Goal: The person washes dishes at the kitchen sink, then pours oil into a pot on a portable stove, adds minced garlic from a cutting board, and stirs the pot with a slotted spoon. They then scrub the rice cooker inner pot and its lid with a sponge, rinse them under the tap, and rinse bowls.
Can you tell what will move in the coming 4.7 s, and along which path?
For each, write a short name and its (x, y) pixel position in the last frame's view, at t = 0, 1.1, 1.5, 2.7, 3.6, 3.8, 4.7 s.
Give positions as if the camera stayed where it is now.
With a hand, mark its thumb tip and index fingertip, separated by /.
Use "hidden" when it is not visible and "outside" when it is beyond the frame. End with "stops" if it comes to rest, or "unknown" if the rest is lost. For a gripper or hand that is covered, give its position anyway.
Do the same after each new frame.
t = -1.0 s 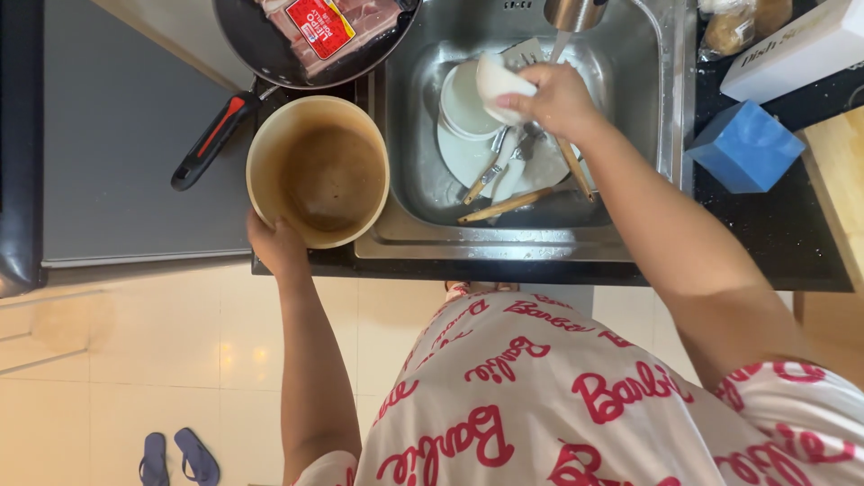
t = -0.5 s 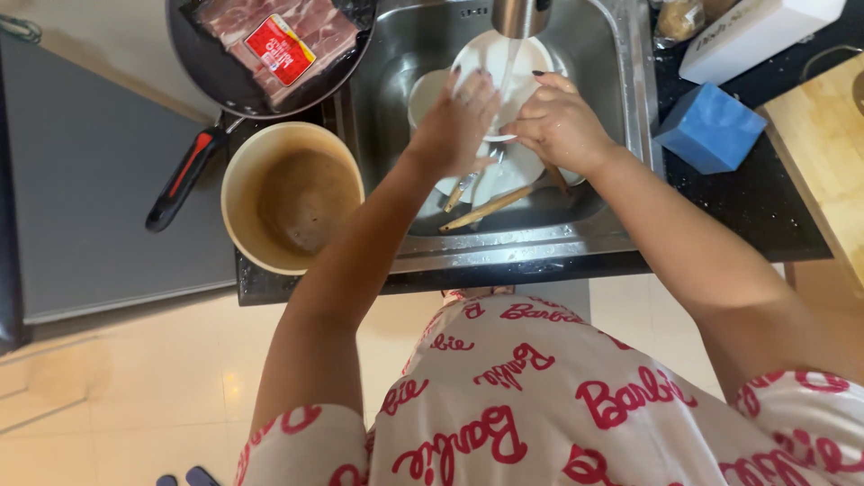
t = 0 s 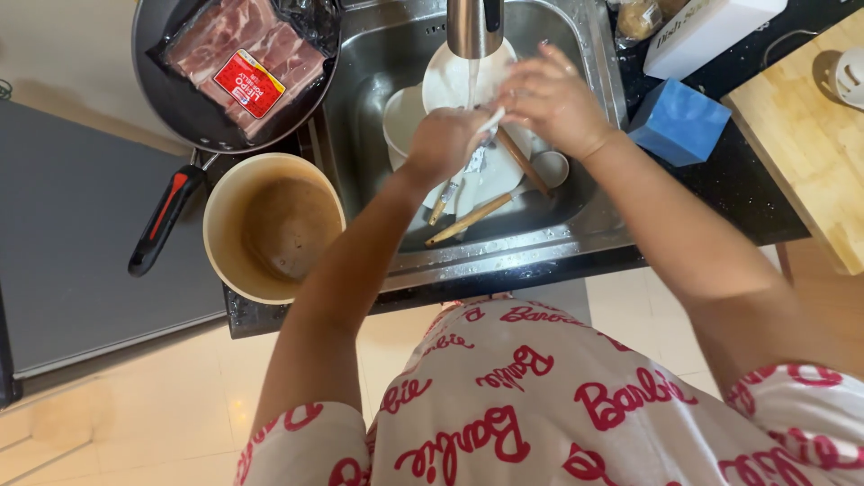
white bowl: (468, 84) (482, 100) (470, 90) (466, 104) (401, 102) (355, 140) (282, 218)
white bowl: (406, 119) (406, 119) (406, 119) (406, 119) (421, 123) (423, 124) (470, 122)
left hand: (483, 134)/(490, 116) (450, 84)/(465, 91) (443, 72)/(445, 54) (485, 148)/(491, 106) (376, 88)/(393, 80) (381, 164)/(371, 161) (331, 237)/(323, 224)
right hand: (510, 115)/(503, 99) (487, 155)/(480, 132) (482, 157)/(463, 116) (504, 78)/(493, 69) (443, 139)/(445, 123) (446, 161)/(437, 153) (515, 81)/(487, 92)

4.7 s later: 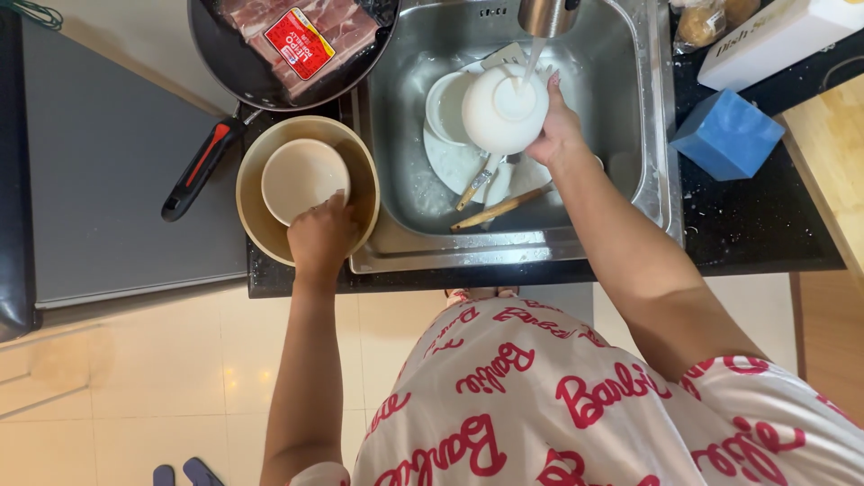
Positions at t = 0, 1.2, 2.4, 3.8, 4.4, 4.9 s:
white bowl: (504, 109) (539, 103) (505, 86) (268, 170) (283, 181) (290, 182)
white bowl: (450, 107) (450, 107) (450, 107) (441, 105) (487, 114) (517, 102)
left hand: (348, 209)/(341, 194) (510, 100)/(496, 84) (462, 77)/(490, 68) (242, 196)/(234, 170) (247, 194)/(244, 193) (270, 185)/(240, 173)
right hand: (553, 74)/(522, 82) (587, 80)/(561, 72) (531, 72)/(518, 61) (458, 137)/(451, 129) (527, 68)/(508, 81) (559, 69)/(518, 65)

